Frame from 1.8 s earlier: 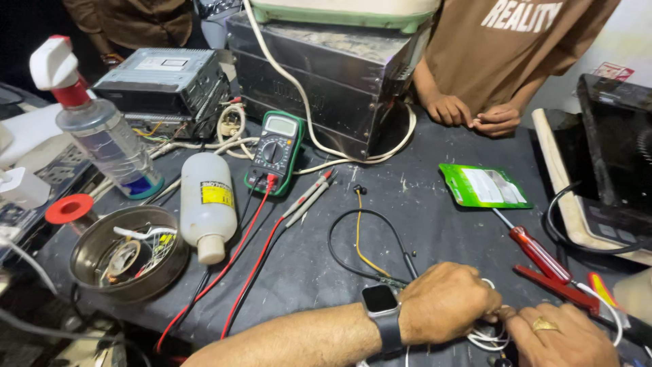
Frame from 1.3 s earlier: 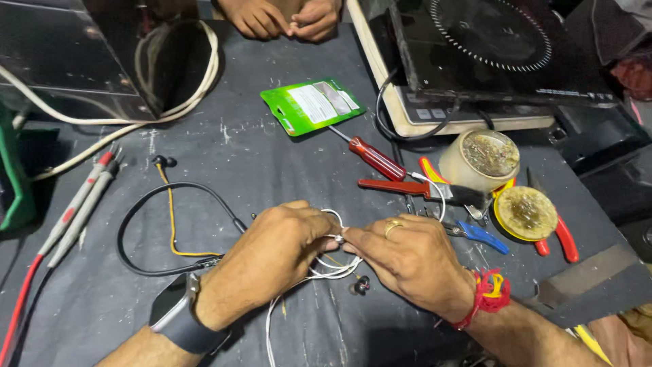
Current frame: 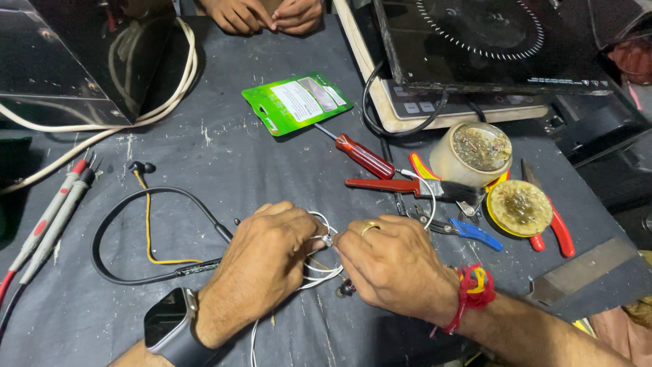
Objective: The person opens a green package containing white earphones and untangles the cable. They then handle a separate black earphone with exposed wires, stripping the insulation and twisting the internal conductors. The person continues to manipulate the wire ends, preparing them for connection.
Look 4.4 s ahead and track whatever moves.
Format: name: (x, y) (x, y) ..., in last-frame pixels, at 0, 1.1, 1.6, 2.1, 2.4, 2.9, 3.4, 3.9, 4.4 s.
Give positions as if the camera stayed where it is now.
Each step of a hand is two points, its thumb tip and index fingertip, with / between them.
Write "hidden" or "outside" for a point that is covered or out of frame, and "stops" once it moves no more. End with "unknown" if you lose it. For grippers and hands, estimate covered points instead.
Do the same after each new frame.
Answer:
white wired earphones: (322, 255) (324, 254) (322, 255) (321, 255) (319, 258) (321, 257) (320, 251) (319, 236) (318, 247)
left hand: (309, 245)/(314, 243) (324, 253)/(321, 241) (318, 255)/(318, 242) (302, 257)/(310, 250) (298, 265)/(308, 250) (304, 260)/(311, 251) (294, 265)/(309, 254) (324, 260)/(315, 236) (320, 238)/(324, 219)
right hand: (342, 258)/(345, 249) (344, 256)/(339, 244) (343, 259)/(341, 248) (345, 257)/(353, 252) (350, 259)/(347, 247) (339, 256)/(342, 247) (353, 268)/(346, 258) (352, 251)/(342, 236) (341, 244)/(343, 234)

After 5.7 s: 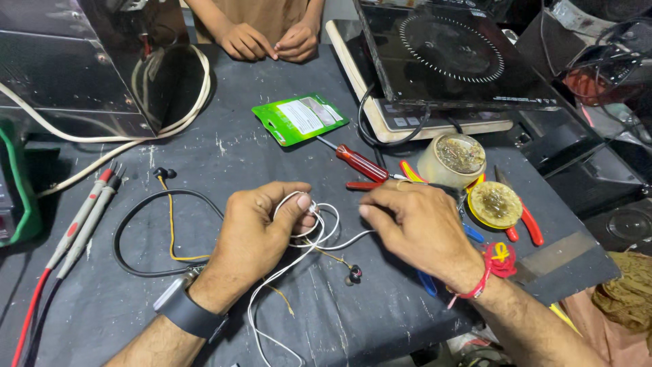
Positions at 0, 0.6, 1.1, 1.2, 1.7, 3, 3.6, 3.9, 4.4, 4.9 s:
white wired earphones: (314, 226) (316, 227) (313, 238) (314, 238) (312, 228) (316, 231) (304, 226) (302, 220) (299, 221) (306, 243)
small white plastic casing half: hidden hidden hidden hidden hidden (314, 217) (341, 202) (330, 203) stops
small white plastic casing half: hidden hidden hidden hidden hidden hidden (300, 207) (318, 221) stops
left hand: (303, 199)/(310, 191) (309, 208)/(305, 192) (309, 215)/(308, 193) (310, 220)/(306, 187) (306, 232)/(305, 179) (302, 217)/(299, 208) (298, 212)/(303, 199) (293, 211)/(296, 181) (288, 203)/(282, 170) (295, 211)/(295, 153)
right hand: (363, 213)/(365, 207) (345, 203)/(340, 192) (324, 222)/(316, 220) (323, 222)/(319, 222) (318, 221)/(324, 222) (320, 216)/(323, 222) (341, 200)/(346, 206) (349, 198)/(354, 197) (327, 224)/(325, 215) (313, 267)/(312, 256)

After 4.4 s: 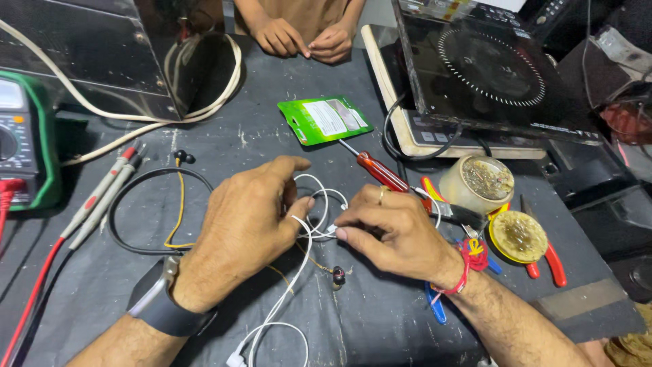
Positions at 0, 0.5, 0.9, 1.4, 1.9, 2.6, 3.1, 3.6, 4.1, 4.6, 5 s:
white wired earphones: (316, 224) (320, 248) (328, 225) (332, 230) (331, 234) (346, 179) (364, 147) (352, 136) (326, 192) (319, 205) (293, 213)
left hand: (307, 203)/(305, 169) (314, 214)/(324, 154) (321, 227)/(319, 194) (309, 234)/(313, 227) (308, 238)/(311, 226) (291, 177)/(290, 173) (250, 149)/(249, 147) (226, 144)/(223, 138) (257, 196)/(249, 187) (249, 355)/(259, 322) (219, 356)/(237, 326)
right hand: (344, 231)/(343, 221) (323, 273)/(323, 262) (346, 233)/(343, 230) (355, 236)/(348, 230) (358, 247)/(352, 238) (487, 227)/(453, 165) (562, 172)/(547, 148) (550, 129)/(539, 119) (403, 180)/(403, 147) (449, 270)/(455, 252) (428, 260)/(428, 252)

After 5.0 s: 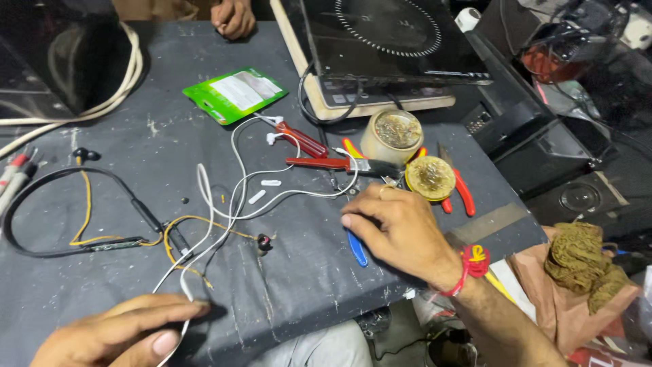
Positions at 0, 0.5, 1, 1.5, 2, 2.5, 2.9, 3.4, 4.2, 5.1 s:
white wired earphones: (229, 194) (218, 204) (222, 195) (225, 192) (221, 202) (226, 207) (229, 207) (231, 209) (228, 202) (236, 211)
small metal blade: hidden hidden hidden hidden hidden (251, 298) (222, 296) (223, 295) (307, 234) hidden
left hand: (166, 340)/(184, 311) (178, 325)/(193, 262) (179, 324)/(190, 253) (184, 320)/(192, 251) (210, 324)/(220, 254) (209, 323)/(241, 253) (214, 328)/(244, 249) (211, 331)/(243, 246) (209, 333)/(238, 242) (204, 328)/(239, 254)
right hand: (349, 217)/(350, 210) (323, 199)/(326, 190) (331, 193)/(328, 179) (341, 179)/(342, 173) (330, 187)/(338, 182) (273, 293)/(267, 283) (245, 301)/(229, 290) (246, 308)/(231, 298) (314, 244)/(308, 226) (242, 261)/(235, 258)

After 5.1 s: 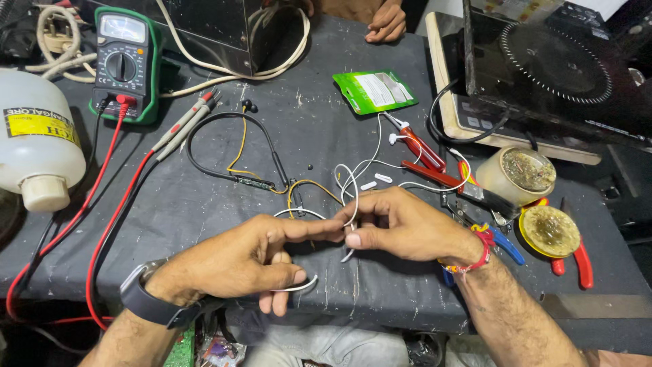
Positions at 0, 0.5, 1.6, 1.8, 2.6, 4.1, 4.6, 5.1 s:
white wired earphones: (351, 189) (364, 177) (374, 159) (372, 167) (380, 159) hidden hidden (633, 235)
white cable with audio plug: (301, 212) (272, 278) stops
left hand: (304, 276)/(346, 227) (288, 157)/(318, 113) (350, 173)/(351, 167) (354, 175)/(351, 169) (340, 180)/(353, 169) unknown
right hand: (345, 233)/(335, 230) (366, 203)/(356, 194) (373, 182)/(371, 176) (372, 187)/(370, 180) (376, 188)/(373, 182) unknown

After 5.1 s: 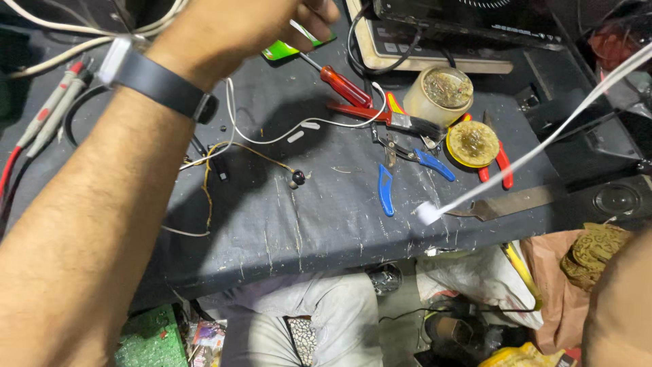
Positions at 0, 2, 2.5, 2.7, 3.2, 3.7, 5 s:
white wired earphones: (540, 148) (339, 108) (294, 83) (293, 84) (275, 97) (281, 102) (287, 88)
tiny black earbud cap: (222, 128) hidden hidden (232, 121) (220, 94) (246, 127) (240, 107)
right hand: outside (450, 29)/(443, 38) (275, 145)/(281, 141) (271, 148)/(278, 133) (269, 158)/(267, 148) (271, 142)/(267, 136) (255, 128)/(265, 121)

